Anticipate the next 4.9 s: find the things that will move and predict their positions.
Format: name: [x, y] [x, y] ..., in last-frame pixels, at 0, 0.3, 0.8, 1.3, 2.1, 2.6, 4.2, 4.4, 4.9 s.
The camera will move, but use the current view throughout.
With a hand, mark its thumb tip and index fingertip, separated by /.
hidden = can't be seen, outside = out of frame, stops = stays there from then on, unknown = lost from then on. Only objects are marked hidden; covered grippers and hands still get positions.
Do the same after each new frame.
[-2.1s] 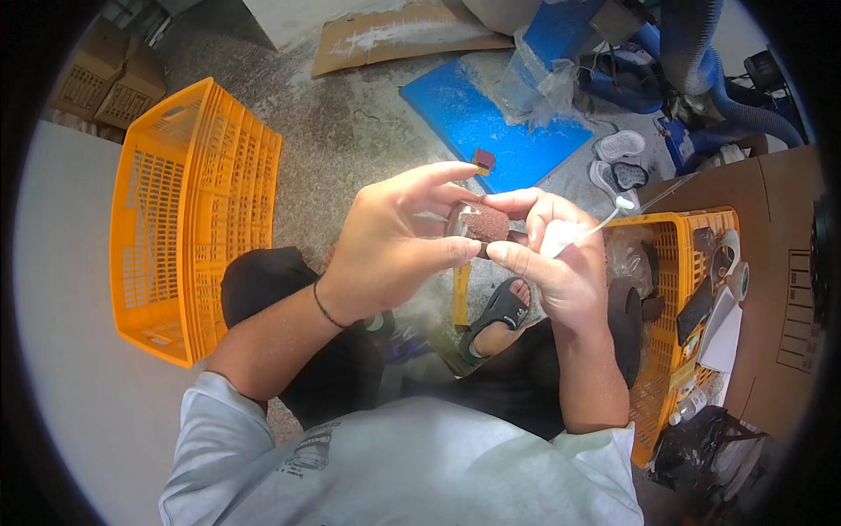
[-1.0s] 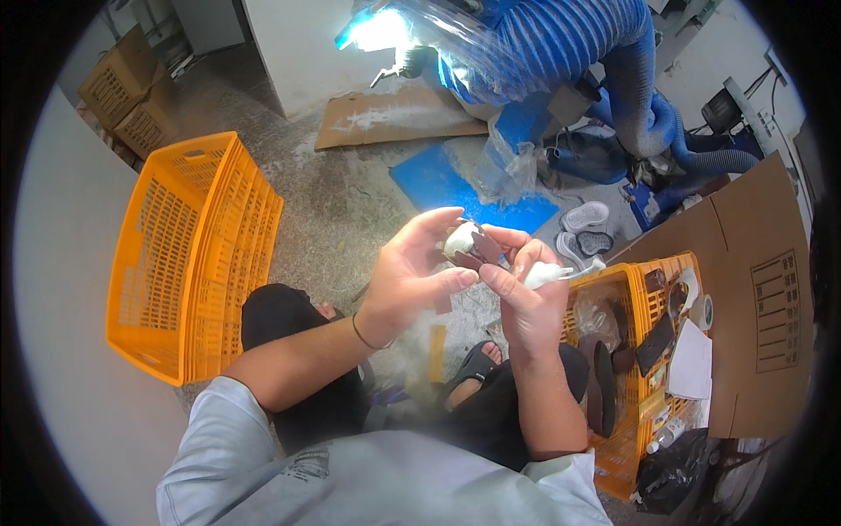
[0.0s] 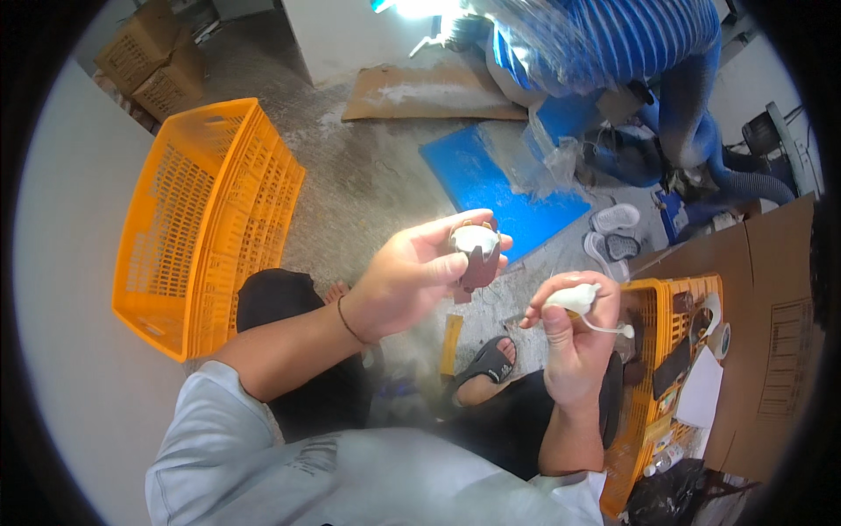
metal cylinder wrapped in brown sandpaper: [476, 254] [476, 281] [489, 289] [482, 288] [484, 285] [484, 286] [491, 288] [494, 278] [505, 254]
small white glue bottle with tethered cap: [570, 300] [549, 321] [537, 325] [522, 329] [519, 324] [520, 323] [551, 310] [551, 299] [570, 286]
left hand: [467, 263]/[490, 217] [467, 320]/[489, 244] [479, 326]/[494, 260] [473, 319]/[490, 253] [469, 312]/[492, 254] [473, 315]/[491, 255] [474, 317]/[493, 249] [481, 310]/[494, 228] [482, 284]/[495, 187]
right hand: [542, 304]/[567, 285] [528, 323]/[535, 285] [512, 335]/[529, 288] [519, 336]/[527, 312] [516, 332]/[523, 310] [515, 332]/[524, 310] [533, 324]/[547, 294] [543, 313]/[554, 276] [567, 304]/[576, 253]

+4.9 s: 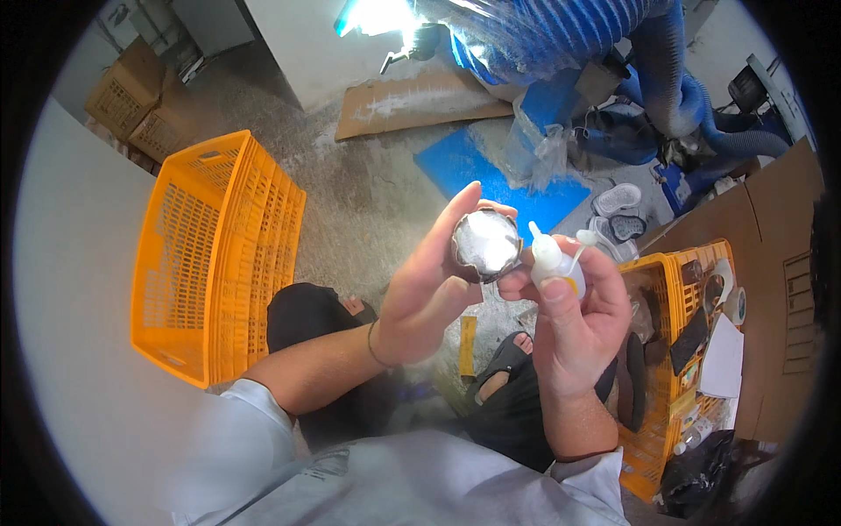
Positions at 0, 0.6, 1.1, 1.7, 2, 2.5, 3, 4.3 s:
metal cylinder wrapped in brown sandpaper: [486, 245] [499, 234] [496, 229] [479, 232] [467, 247] [457, 283] [457, 285] [471, 293]
small white glue bottle with tethered cap: [555, 267] [567, 265] [561, 263] [537, 261] [536, 277] [508, 309] [504, 313] [509, 316]
left hand: [469, 277]/[471, 183] [483, 260]/[490, 184] [476, 251]/[491, 182] [454, 242]/[491, 196] [446, 253]/[486, 214] [446, 296]/[475, 250] [446, 302]/[481, 257] [454, 316]/[493, 260]
right hand: [552, 285]/[557, 234] [559, 286]/[569, 236] [544, 280]/[560, 237] [526, 270]/[534, 232] [523, 288]/[534, 250] [504, 318]/[506, 296] [500, 322]/[504, 301] [512, 335]/[506, 304]

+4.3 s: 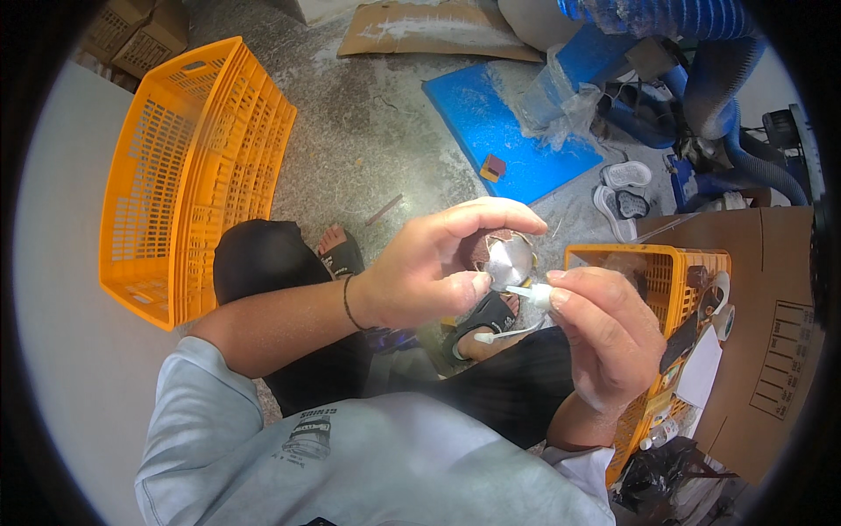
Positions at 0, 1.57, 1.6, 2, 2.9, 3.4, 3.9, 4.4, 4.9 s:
metal cylinder wrapped in brown sandpaper: [505, 259] [512, 145] [509, 145] [503, 146] [507, 160] [507, 169] [502, 170] [501, 170] [514, 167]
small white glue bottle with tethered cap: [552, 300] [573, 186] [570, 184] [573, 185] [590, 204] [589, 215] [584, 219] [581, 219] [596, 215]
left hand: [481, 286]/[536, 223] [501, 166]/[517, 98] [502, 167]/[513, 99] [496, 173]/[506, 100] [497, 200]/[517, 112] [502, 208]/[520, 117] [482, 207]/[520, 122] [479, 206]/[523, 120] [492, 213]/[517, 111]
right hand: [549, 322]/[555, 287] [534, 173]/[532, 161] [533, 173]/[530, 161] [540, 173]/[529, 165] [542, 195]/[540, 185] [534, 203]/[550, 227] [527, 204]/[546, 230] [524, 205]/[544, 231] [548, 202]/[552, 213]

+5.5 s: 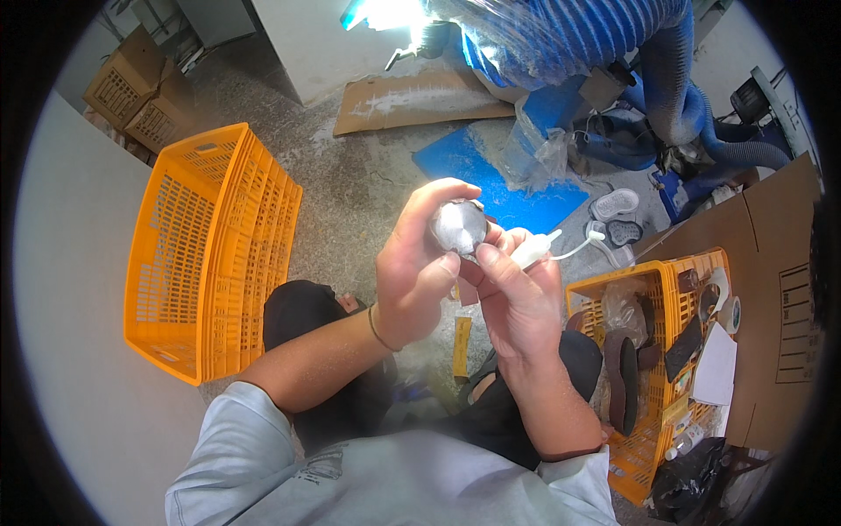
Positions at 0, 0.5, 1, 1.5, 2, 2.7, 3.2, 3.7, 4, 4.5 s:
metal cylinder wrapped in brown sandpaper: [459, 227] [457, 228] [462, 217] [462, 217] [448, 233] [470, 282] stops
small white glue bottle with tethered cap: [531, 251] [529, 258] [515, 277] [508, 281] [519, 298] [514, 312] [508, 312] stops
left hand: [460, 263]/[462, 183] [447, 262]/[460, 182] [463, 250]/[447, 173] [459, 252]/[450, 175] [436, 246]/[469, 213] [454, 303]/[485, 261] [457, 303]/[481, 260] [467, 304]/[481, 262] [469, 304]/[480, 264] [464, 308]/[481, 264]
right hand: [487, 250]/[484, 247] [479, 252]/[494, 257] [465, 250]/[494, 267] [463, 250]/[486, 271] [469, 312]/[498, 293] [510, 320]/[515, 295] [504, 320]/[508, 296] [504, 335]/[509, 300] [505, 327]/[509, 301] [504, 351]/[510, 303]

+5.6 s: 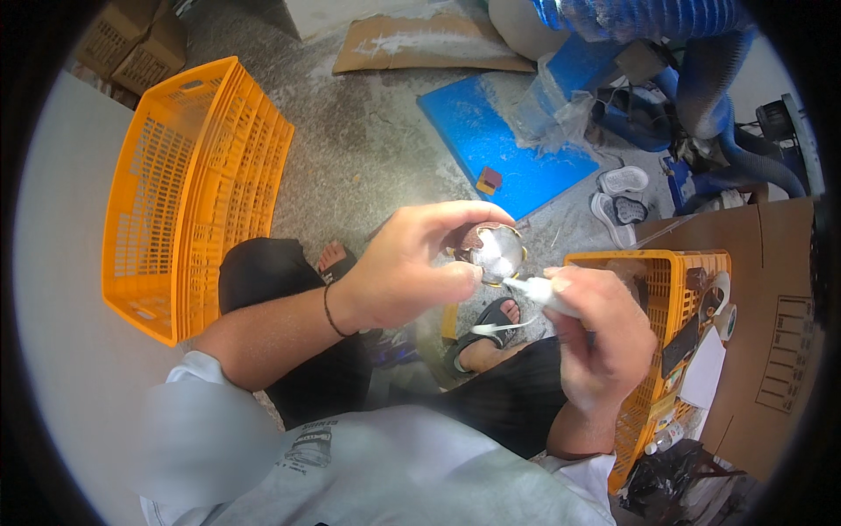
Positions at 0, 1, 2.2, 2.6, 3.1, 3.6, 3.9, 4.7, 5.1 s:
metal cylinder wrapped in brown sandpaper: [493, 252] [489, 182] [488, 178] [489, 179] [485, 184] [478, 185] stops
small white glue bottle with tethered cap: [551, 296] [555, 232] [564, 227] [570, 228] [567, 230] [563, 230] stops
left hand: [485, 282]/[508, 227] [477, 201]/[500, 161] [486, 204]/[503, 158] [483, 206]/[490, 148] [474, 213]/[484, 151] [467, 218]/[482, 153] [465, 225]/[477, 151] stops
right hand: [542, 306]/[565, 280] [512, 211]/[511, 213] [511, 205]/[504, 204] [519, 205]/[515, 205] [509, 219]/[495, 191] [504, 218]/[497, 202] [501, 225]/[490, 195] stops

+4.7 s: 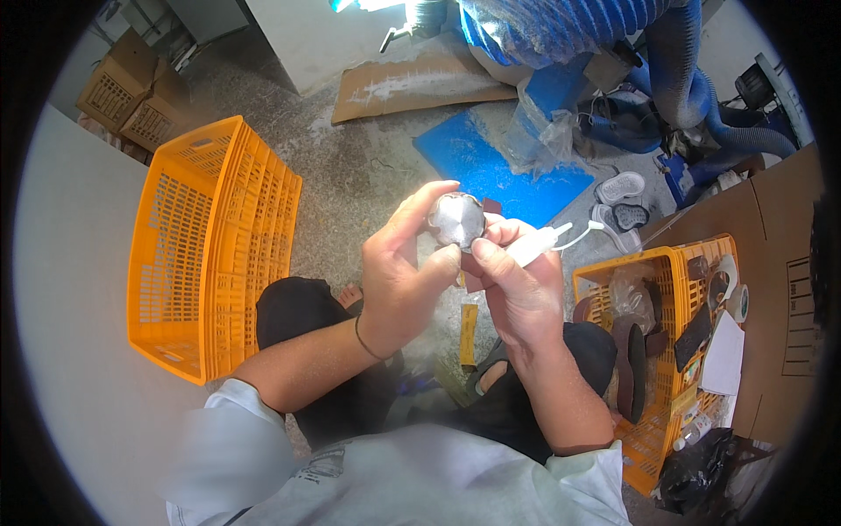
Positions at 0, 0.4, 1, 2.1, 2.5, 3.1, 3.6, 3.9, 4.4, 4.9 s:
metal cylinder wrapped in brown sandpaper: [456, 221] [455, 220] [439, 222] [413, 190] [417, 191] [465, 219] [471, 217] stops
small white glue bottle with tethered cap: [532, 246] [532, 245] [514, 246] [477, 208] [481, 209] [541, 246] stops
left hand: [446, 252]/[451, 191] [446, 252]/[451, 190] [436, 248]/[438, 187] [396, 198]/[403, 160] [394, 195]/[404, 160] [459, 246]/[464, 184] [464, 250]/[464, 186] [458, 250]/[463, 182] [458, 252]/[462, 189] [456, 249]/[462, 179]
right hand: [476, 249]/[468, 221] [476, 247]/[466, 220] [463, 249]/[463, 240] [443, 217]/[451, 213] [447, 216]/[453, 211] [483, 244]/[482, 234] [490, 242]/[483, 231] [493, 240]/[486, 226] [490, 243]/[487, 224] [491, 238]/[483, 216]

